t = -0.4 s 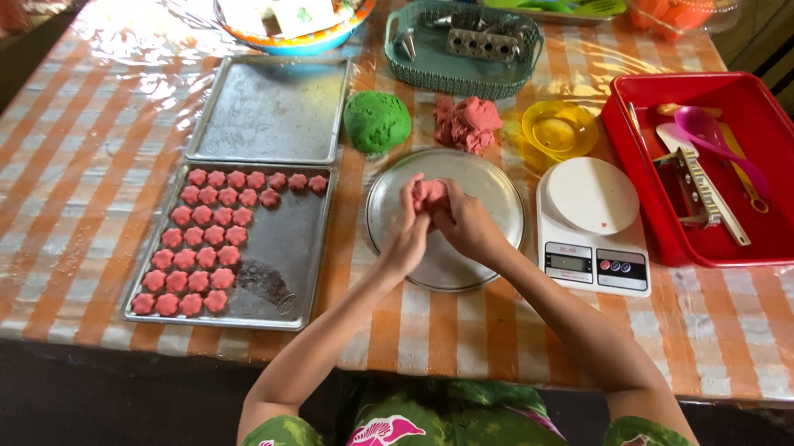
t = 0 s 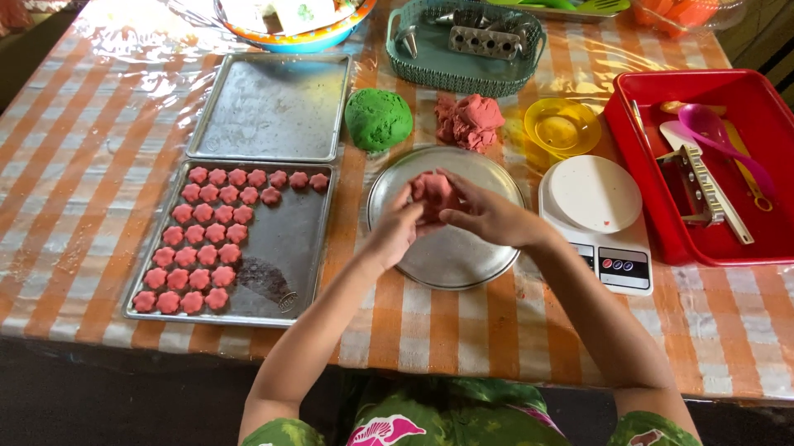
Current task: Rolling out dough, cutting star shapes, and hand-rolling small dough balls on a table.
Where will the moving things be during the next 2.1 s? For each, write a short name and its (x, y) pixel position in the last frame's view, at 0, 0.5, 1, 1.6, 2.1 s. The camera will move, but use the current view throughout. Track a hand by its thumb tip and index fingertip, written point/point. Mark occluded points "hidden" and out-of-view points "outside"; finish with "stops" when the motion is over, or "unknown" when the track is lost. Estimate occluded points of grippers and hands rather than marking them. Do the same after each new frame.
small piece of pink dough: (432, 193) (443, 191) (437, 190) (446, 184) (436, 199)
left hand: (426, 206)/(428, 176) (443, 214)/(444, 175) (439, 209)/(426, 191) (443, 205)/(441, 194) (441, 214)/(419, 215)
right hand: (433, 216)/(425, 173) (442, 211)/(443, 171) (442, 215)/(424, 175) (452, 202)/(449, 177) (431, 214)/(433, 199)

